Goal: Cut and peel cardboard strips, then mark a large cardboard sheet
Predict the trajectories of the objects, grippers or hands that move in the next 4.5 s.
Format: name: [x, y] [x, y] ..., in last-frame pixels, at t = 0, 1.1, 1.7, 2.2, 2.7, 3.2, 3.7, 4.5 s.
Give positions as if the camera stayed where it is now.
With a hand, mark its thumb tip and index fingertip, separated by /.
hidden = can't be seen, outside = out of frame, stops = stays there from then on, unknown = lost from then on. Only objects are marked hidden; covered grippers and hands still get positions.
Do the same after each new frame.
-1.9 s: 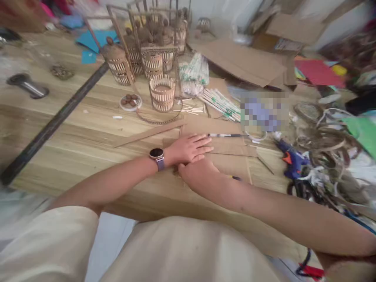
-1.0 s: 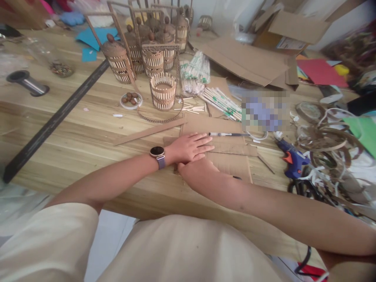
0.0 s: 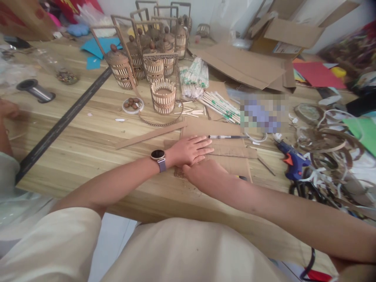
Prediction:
square brown cardboard sheet: [219, 150] [219, 150] [219, 150] [220, 156] [233, 158] [255, 141] [253, 142] [214, 148]
yellow and black utility knife: hidden [274, 192] [296, 193] [317, 195] stops
left hand: [203, 157]/[212, 150] [203, 158]/[212, 150] [204, 153]/[211, 148] [182, 174]/[184, 165] [184, 171]/[188, 165] [202, 99]/[205, 102] [203, 107]/[210, 102] [178, 169]/[188, 169]

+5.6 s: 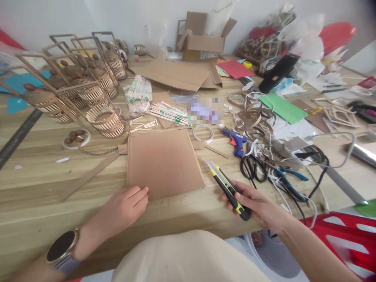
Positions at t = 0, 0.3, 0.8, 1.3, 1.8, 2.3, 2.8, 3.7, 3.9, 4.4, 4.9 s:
square brown cardboard sheet: [163, 161] [163, 161] [163, 161] [162, 159] [160, 155] [161, 156] [161, 157] [164, 148] stops
yellow and black utility knife: [227, 189] [232, 189] [228, 177] [227, 185] [219, 179] [219, 179] [219, 181] [222, 177] [220, 179] [222, 174] [220, 180]
left hand: [142, 200]/[147, 202] [143, 200]/[146, 202] [168, 197]/[167, 184] [175, 196]/[186, 181] [171, 187]/[183, 175] [170, 192]/[183, 176] [169, 193]/[182, 178] [178, 179]/[188, 166] [178, 179]/[188, 166] [183, 170]/[189, 157] [169, 173]/[178, 162]
right hand: [232, 190]/[222, 188] [234, 187]/[234, 198] [230, 188]/[228, 177] [231, 192]/[221, 180] [225, 185]/[216, 174] [227, 183]/[216, 173] [228, 186]/[217, 176] [222, 183]/[215, 169] [222, 186]/[215, 173] [223, 178]/[218, 166] [222, 184]/[218, 171]

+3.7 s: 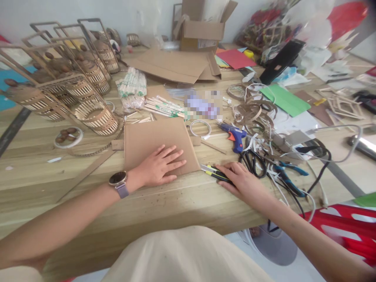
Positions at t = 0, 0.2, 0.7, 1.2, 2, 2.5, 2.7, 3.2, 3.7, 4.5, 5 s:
yellow and black utility knife: [219, 175] [217, 177] [220, 170] [219, 177] [210, 177] [206, 174] [203, 177] [191, 186] [184, 198] [173, 200] [174, 207]
left hand: [175, 176]/[185, 163] [175, 176]/[185, 163] [179, 167]/[186, 154] [165, 170]/[175, 159] [171, 164]/[177, 158] [164, 168]/[174, 159] [165, 168]/[175, 160] [164, 166]/[174, 158] [164, 163]/[174, 158] unknown
right hand: [220, 180]/[213, 165] [219, 183]/[213, 169] [220, 175]/[216, 162] [220, 180]/[216, 167] [209, 181]/[206, 167] [207, 179]/[204, 165] [203, 182]/[199, 168] [192, 193]/[188, 178] [186, 199]/[180, 184] [179, 206]/[171, 190] [181, 211]/[172, 195]

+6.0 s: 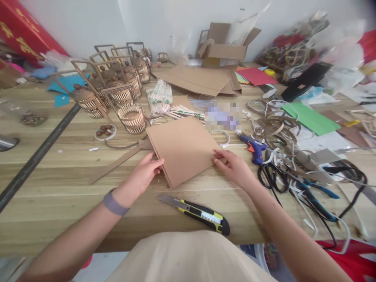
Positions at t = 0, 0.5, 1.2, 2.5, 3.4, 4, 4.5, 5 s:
square brown cardboard sheet: [183, 149] [178, 141] stops
thin cardboard strip: hidden [187, 175] [214, 164] [212, 162] [209, 155] [186, 149] [183, 152] [179, 149]
left hand: [166, 160]/[164, 153] [153, 140]/[153, 140] [162, 156]/[161, 151] [188, 169]/[182, 175] [194, 180]/[194, 182] [190, 172]/[186, 177] stops
right hand: [215, 159]/[212, 153] [208, 168]/[202, 164] [214, 163]/[213, 164] [201, 163]/[200, 163] [201, 162]/[197, 157] [229, 152]/[225, 153] [220, 158]/[216, 160] [259, 172]/[254, 171]

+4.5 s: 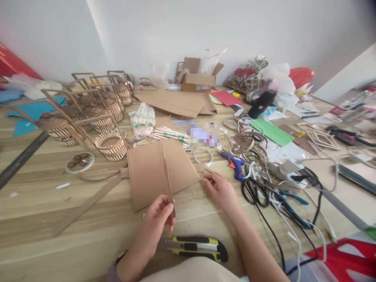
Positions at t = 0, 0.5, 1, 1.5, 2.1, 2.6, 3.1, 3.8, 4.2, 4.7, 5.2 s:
thin cardboard strip: [168, 179] [164, 177] [165, 177] [160, 185] [154, 182] [155, 179] [156, 181] [156, 181] [160, 186] [161, 186] [162, 188]
black-handled scissors: [253, 189] [253, 185] [261, 191] [234, 215] [192, 220] stops
right hand: [206, 180]/[203, 181] [242, 189]/[238, 188] [258, 191]/[257, 186] [212, 221]/[212, 201] [179, 230]/[184, 212] [181, 229]/[184, 217] [178, 229]/[185, 218] [177, 229]/[186, 220] [175, 230]/[188, 221] [173, 231]/[187, 222] [173, 237]/[187, 223]

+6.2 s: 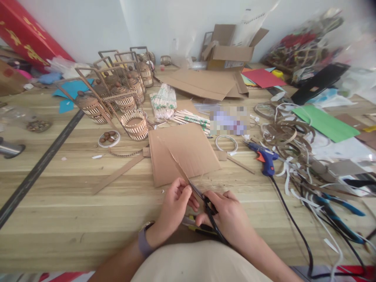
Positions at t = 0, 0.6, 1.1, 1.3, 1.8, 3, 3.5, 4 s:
thin cardboard strip: [182, 173] [182, 175] [182, 175] [182, 175] [185, 180] [187, 183] [183, 179] [183, 180]
black-handled scissors: [207, 204] [206, 206] [205, 204] [204, 202] [204, 201] [240, 186] [253, 187] [253, 187]
left hand: [193, 184]/[190, 191] [191, 183]/[189, 190] [195, 186]/[193, 192] [194, 186]/[192, 193] [197, 189]/[196, 193] [193, 183]/[191, 190] [188, 178]/[190, 179] [188, 178]/[188, 176]
right hand: [191, 213]/[205, 206] [191, 217]/[205, 208] [191, 215]/[204, 205] [189, 214]/[203, 203] [190, 206]/[204, 202] [238, 186]/[238, 179] unknown

